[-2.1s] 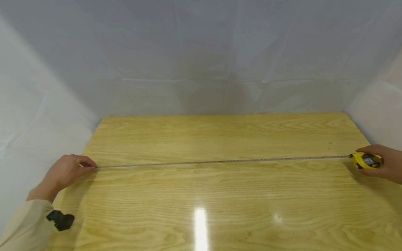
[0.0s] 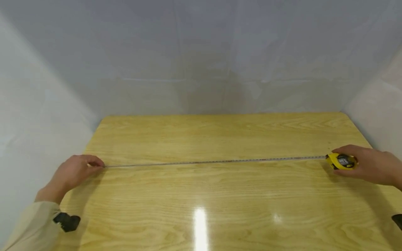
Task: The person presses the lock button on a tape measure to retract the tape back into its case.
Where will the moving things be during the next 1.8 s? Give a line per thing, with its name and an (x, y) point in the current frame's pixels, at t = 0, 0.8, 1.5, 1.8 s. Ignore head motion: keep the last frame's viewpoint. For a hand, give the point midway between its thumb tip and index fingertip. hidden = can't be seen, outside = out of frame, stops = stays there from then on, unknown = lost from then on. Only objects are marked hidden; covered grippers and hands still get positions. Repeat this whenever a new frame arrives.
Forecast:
yellow tape measure: (342, 161) (335, 160) (329, 161) (328, 162)
right hand: (324, 161) (316, 161) (311, 162) (311, 162)

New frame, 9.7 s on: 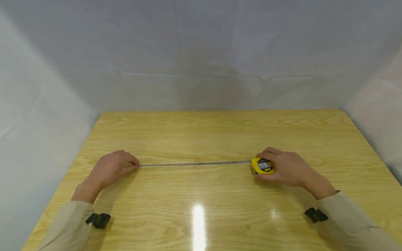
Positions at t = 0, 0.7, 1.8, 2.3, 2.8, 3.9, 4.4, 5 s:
yellow tape measure: (263, 166) (249, 165) (242, 166) (238, 166) (236, 168) (233, 168) (232, 168) (228, 169)
left hand: (135, 167) (140, 165) (157, 165) (163, 165) (170, 165) (185, 164) (191, 164) (199, 164)
right hand: (249, 166) (236, 165) (229, 166) (226, 166) (224, 168) (221, 168) (220, 168) (216, 169)

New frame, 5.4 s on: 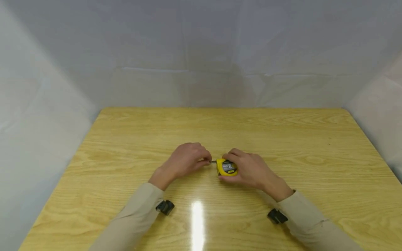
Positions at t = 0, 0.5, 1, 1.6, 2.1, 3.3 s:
yellow tape measure: (227, 167) (227, 167) (226, 167) (226, 168) (228, 165) (226, 157)
left hand: (205, 162) (206, 162) (208, 162) (208, 161) (200, 157) (190, 162)
right hand: (215, 167) (215, 167) (214, 168) (214, 168) (216, 165) (215, 157)

